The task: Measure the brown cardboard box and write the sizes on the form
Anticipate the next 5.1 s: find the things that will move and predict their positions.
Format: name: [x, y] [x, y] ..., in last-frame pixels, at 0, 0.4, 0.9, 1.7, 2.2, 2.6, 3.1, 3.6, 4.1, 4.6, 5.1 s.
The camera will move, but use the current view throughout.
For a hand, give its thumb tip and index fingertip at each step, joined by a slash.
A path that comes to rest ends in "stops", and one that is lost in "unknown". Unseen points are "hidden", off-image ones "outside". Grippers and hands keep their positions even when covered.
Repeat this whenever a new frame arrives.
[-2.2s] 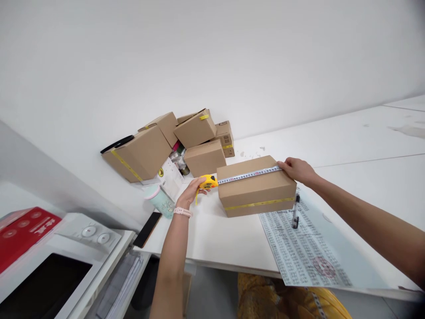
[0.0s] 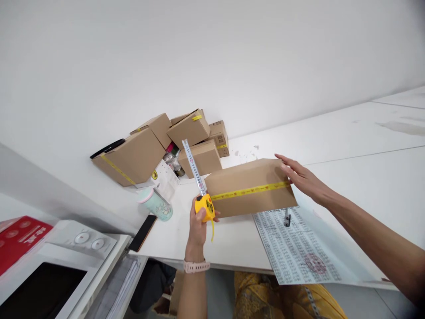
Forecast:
brown cardboard box with yellow tape: [250, 189] [254, 188] [252, 188] [252, 190] [257, 206] [258, 217] [258, 217] [258, 217] [239, 192] [233, 191] [233, 191]
yellow tape measure: [205, 208] [226, 232] [271, 262] [274, 277] [255, 282] [289, 304] [313, 312] [250, 230] [227, 190] [235, 182] [235, 182]
black and clear pen: [288, 217] [288, 217] [288, 217] [288, 217] [288, 217] [288, 217] [288, 217] [288, 217] [312, 201] [359, 188] [331, 186]
left hand: [207, 206]/[205, 196] [228, 236]/[223, 211] [282, 276]/[271, 243] [285, 301]/[274, 258] [267, 315]/[255, 254] outside/[282, 269] outside/[277, 250] [263, 230]/[244, 210] [238, 190]/[225, 179] [246, 192]/[230, 174] [321, 252]/[308, 223]
right hand: [278, 166]/[274, 157] [271, 163]/[270, 157] [269, 166]/[256, 157] [266, 170]/[249, 165] [272, 188]/[263, 178] [332, 213]/[326, 181] [358, 268]/[349, 274] [294, 205]/[287, 202] [289, 208]/[295, 214] [337, 208]/[324, 200] [316, 194]/[306, 195]

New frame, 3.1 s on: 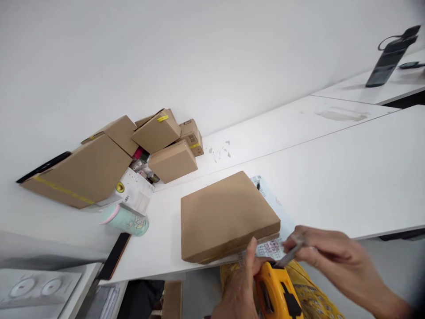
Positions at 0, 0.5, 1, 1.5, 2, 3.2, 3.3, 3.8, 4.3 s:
brown cardboard box with yellow tape: [226, 218] [226, 218] [210, 193] [206, 192] stops
yellow tape measure: [279, 292] [222, 230] [199, 192] [206, 183] stops
black and clear pen: [258, 185] [258, 185] [267, 197] [297, 190] [283, 188] [275, 179] stops
left hand: outside/[246, 243] [232, 228]/[212, 213] [208, 191]/[194, 183] [216, 192]/[198, 177] [284, 233]/[273, 209] [282, 224]/[271, 205] stops
right hand: [301, 249]/[296, 255] [261, 194]/[256, 193] [257, 198]/[263, 202] [290, 193]/[281, 187] [275, 182]/[268, 184] [262, 187]/[272, 195] stops

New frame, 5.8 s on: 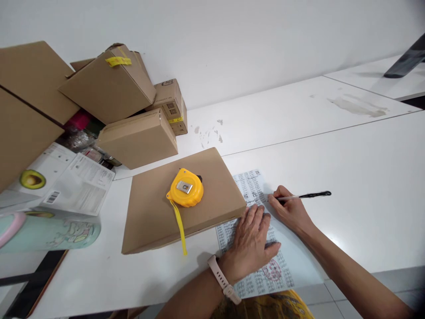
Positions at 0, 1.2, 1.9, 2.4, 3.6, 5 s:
yellow tape measure: [186, 189] [186, 189] [186, 189] [186, 189] [214, 290] [93, 221]
black and clear pen: [299, 197] [300, 196] [301, 195] [292, 208] [380, 307] hidden
left hand: [283, 246]/[271, 217] [282, 245]/[270, 216] [282, 245]/[271, 216] [284, 245]/[278, 223] outside/[200, 239] [74, 232]/[104, 210]
right hand: [266, 195]/[276, 203] [265, 195]/[277, 203] [266, 194]/[278, 202] [277, 191]/[273, 188] [277, 276]/[248, 292] [221, 162]/[230, 170]

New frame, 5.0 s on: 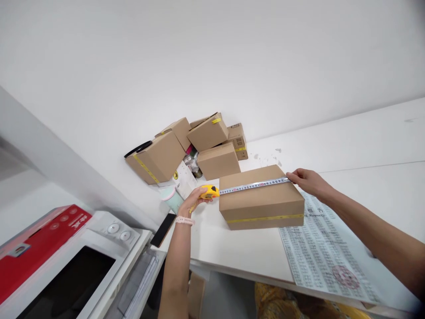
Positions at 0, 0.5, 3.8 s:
brown cardboard box with yellow tape: [260, 198] [260, 198] [271, 209]
yellow tape measure: [209, 192] [279, 250] outside
left hand: [209, 191]/[213, 188] [272, 244]/[287, 238] outside/[301, 314]
right hand: [285, 172]/[294, 180] [256, 163]/[262, 168] [290, 182]/[270, 175]

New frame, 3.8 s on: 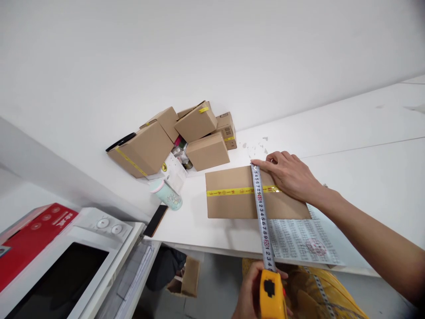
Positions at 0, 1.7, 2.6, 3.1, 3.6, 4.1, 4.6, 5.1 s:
brown cardboard box with yellow tape: [254, 193] [304, 202] [278, 204] [237, 177] [234, 174] stops
yellow tape measure: [272, 295] [290, 278] [220, 178] stops
black and clear pen: hidden [373, 169] [373, 169] [373, 169] [340, 198] [353, 183] [360, 174] [349, 178]
left hand: outside/[275, 278] [308, 304]/[263, 227] [242, 222]/[223, 205] unknown
right hand: [270, 167]/[253, 161] [397, 261]/[355, 239] [346, 198]/[322, 188] [263, 170]/[262, 164] [327, 186]/[337, 183] [340, 180]/[341, 178] [322, 181]/[326, 190] [317, 181]/[327, 190]

